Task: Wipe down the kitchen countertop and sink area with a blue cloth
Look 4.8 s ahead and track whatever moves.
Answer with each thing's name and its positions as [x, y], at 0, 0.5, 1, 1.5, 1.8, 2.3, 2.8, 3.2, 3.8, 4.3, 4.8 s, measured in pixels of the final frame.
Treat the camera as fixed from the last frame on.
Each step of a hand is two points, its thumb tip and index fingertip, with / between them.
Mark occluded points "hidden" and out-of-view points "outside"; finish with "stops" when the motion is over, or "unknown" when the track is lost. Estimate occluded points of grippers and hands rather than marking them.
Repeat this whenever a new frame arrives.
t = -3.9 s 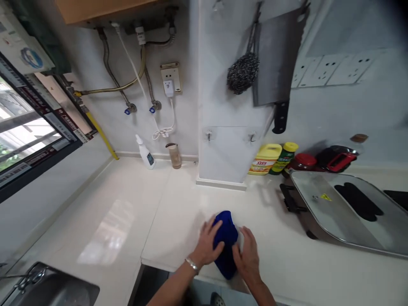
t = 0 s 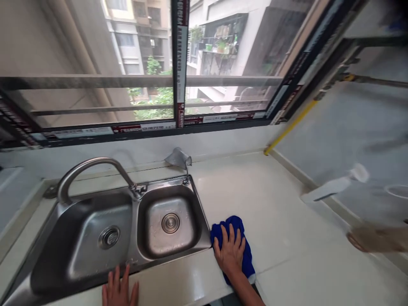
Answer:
blue cloth: [232, 247] [219, 214] [213, 191] [212, 189] stops
round metal drain cover: [170, 223] [170, 223] [170, 223] [170, 223] [170, 223] [173, 230] [175, 230] [181, 232] [171, 193] [170, 175] [170, 175]
left hand: [131, 286]/[127, 269] [115, 290]/[104, 282] [116, 291]/[107, 283] [117, 291]/[109, 284] [119, 291]/[111, 284] [121, 292]/[113, 284] [121, 292]/[113, 283] [120, 290]/[112, 283] [119, 292]/[111, 284] [108, 288]/[100, 283] [78, 197]/[69, 195]
right hand: [218, 241]/[223, 228] [206, 213]/[207, 202] [201, 188]/[204, 181] [197, 191]/[198, 181] [177, 233]/[176, 231] [174, 231]/[176, 229] [177, 232]/[179, 228] [183, 235]/[184, 230] [169, 195]/[172, 191] [174, 189]/[173, 182] [194, 241]/[189, 244]

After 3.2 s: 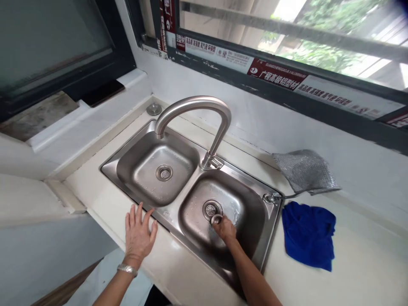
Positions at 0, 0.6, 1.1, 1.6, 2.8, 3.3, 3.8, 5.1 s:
round metal drain cover: [217, 220] [240, 184] [256, 165] stops
curved steel faucet: [198, 103] [198, 103] [198, 103] [198, 98] [212, 143] [210, 143] [207, 143] [234, 143]
left hand: [154, 222]/[152, 209] [153, 221]/[152, 209] [149, 214]/[146, 203] [169, 129]/[162, 119] [219, 165]/[214, 164] unknown
right hand: [217, 225]/[221, 221] [238, 186]/[244, 183] [253, 187]/[257, 178] [234, 259]/[225, 252] [245, 261]/[238, 250] stops

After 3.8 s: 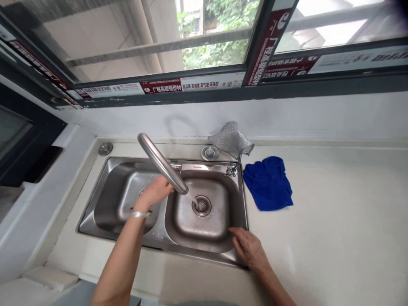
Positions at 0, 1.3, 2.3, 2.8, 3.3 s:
blue cloth: [268, 184] [268, 184] [252, 201] [193, 212] [199, 223]
right hand: [236, 237]/[229, 231] [235, 238]/[228, 233] [245, 209]/[249, 199] [200, 199]/[191, 200] [203, 213]/[198, 214]

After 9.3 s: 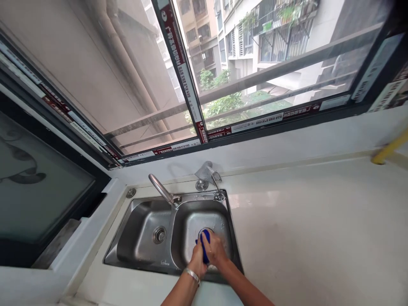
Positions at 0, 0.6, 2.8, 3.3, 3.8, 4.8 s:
blue cloth: [205, 245] [271, 229] [244, 244] [233, 191] [234, 188] [254, 282]
curved steel faucet: [161, 189] [161, 187] [140, 178] stops
right hand: [204, 233]/[203, 237] [259, 229]/[261, 220] [248, 254]/[239, 238] [230, 192]/[231, 184] [230, 190]/[232, 184] [260, 300]/[247, 276]

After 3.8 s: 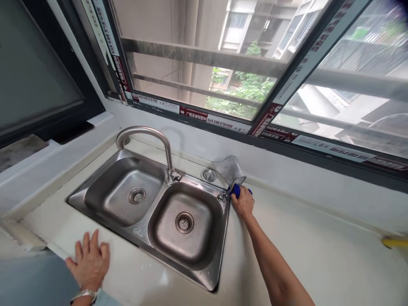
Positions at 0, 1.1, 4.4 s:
blue cloth: [239, 193] [224, 291] outside
right hand: [234, 193]/[237, 188] outside/[219, 284] [314, 282]/[335, 287]

